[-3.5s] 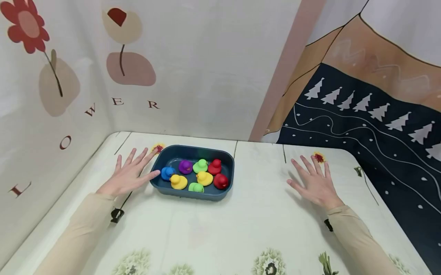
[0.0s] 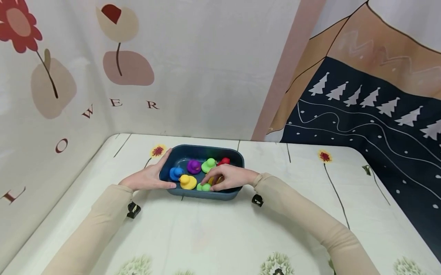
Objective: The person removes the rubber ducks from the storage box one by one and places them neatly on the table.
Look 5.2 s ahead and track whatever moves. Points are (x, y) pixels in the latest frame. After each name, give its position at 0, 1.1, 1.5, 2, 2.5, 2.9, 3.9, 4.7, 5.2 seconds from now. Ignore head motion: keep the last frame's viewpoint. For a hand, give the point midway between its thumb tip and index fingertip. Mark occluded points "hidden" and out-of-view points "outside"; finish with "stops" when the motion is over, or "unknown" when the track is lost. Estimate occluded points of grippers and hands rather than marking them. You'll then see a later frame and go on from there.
green rubber duck: (204, 187) (206, 182) (213, 176) (226, 169) (241, 165) (254, 163) (265, 157) (264, 160) (263, 160)
right hand: (200, 189) (201, 182) (208, 175) (223, 168) (238, 164) (250, 161) (261, 155) (260, 157) (263, 151)

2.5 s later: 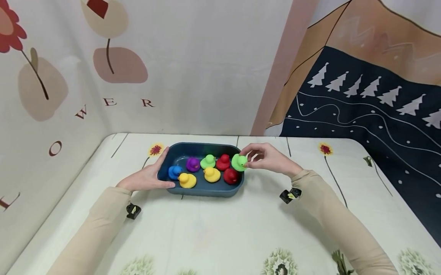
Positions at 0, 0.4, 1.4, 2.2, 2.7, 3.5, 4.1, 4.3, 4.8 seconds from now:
green rubber duck: (239, 163) (253, 159) (265, 153) (263, 156) stops
right hand: (237, 161) (249, 158) (260, 150) (259, 153) (263, 147) (247, 154) (235, 165) (231, 169) (227, 173)

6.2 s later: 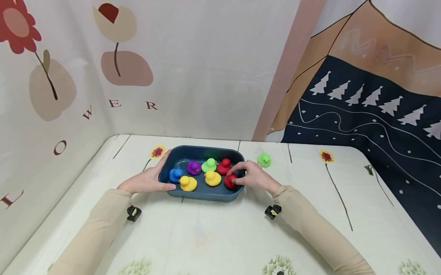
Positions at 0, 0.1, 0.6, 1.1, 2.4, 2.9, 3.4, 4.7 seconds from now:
red rubber duck: (231, 182) (230, 182) (233, 174) (236, 165) (257, 158) (264, 159) (273, 156) (282, 158)
right hand: (225, 179) (224, 179) (228, 169) (231, 161) (253, 155) (260, 155) (269, 153) (277, 154)

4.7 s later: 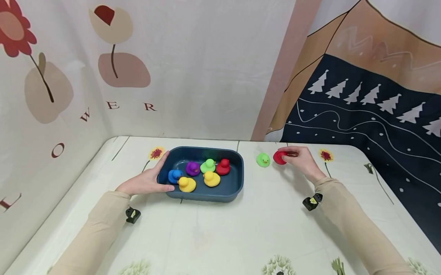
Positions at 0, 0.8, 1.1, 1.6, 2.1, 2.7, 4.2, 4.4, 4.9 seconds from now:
right hand: (275, 153) (275, 157) (275, 157) (275, 157) (276, 153) (270, 151) (242, 157) (239, 157) (229, 155)

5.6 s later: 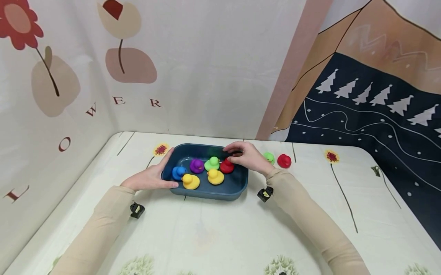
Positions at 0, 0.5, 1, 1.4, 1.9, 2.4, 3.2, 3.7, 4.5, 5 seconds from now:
red rubber duck: (227, 166) (226, 167) (221, 172) (219, 177) (216, 182) (216, 181) (219, 174) (228, 172) (248, 169) (264, 167)
right hand: (220, 155) (217, 161) (217, 165) (214, 170) (211, 179) (210, 178) (215, 171) (226, 169) (245, 166) (261, 165)

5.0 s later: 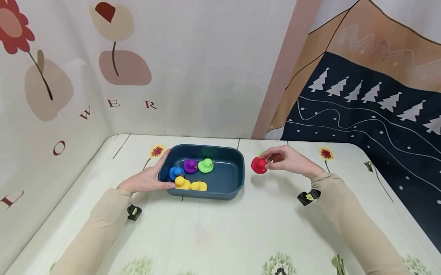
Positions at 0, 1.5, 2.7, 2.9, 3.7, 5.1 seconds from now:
red rubber duck: (259, 165) (294, 160) (295, 160) (295, 161) stops
right hand: (257, 163) (293, 157) (295, 156) (294, 157) (295, 153) (267, 153)

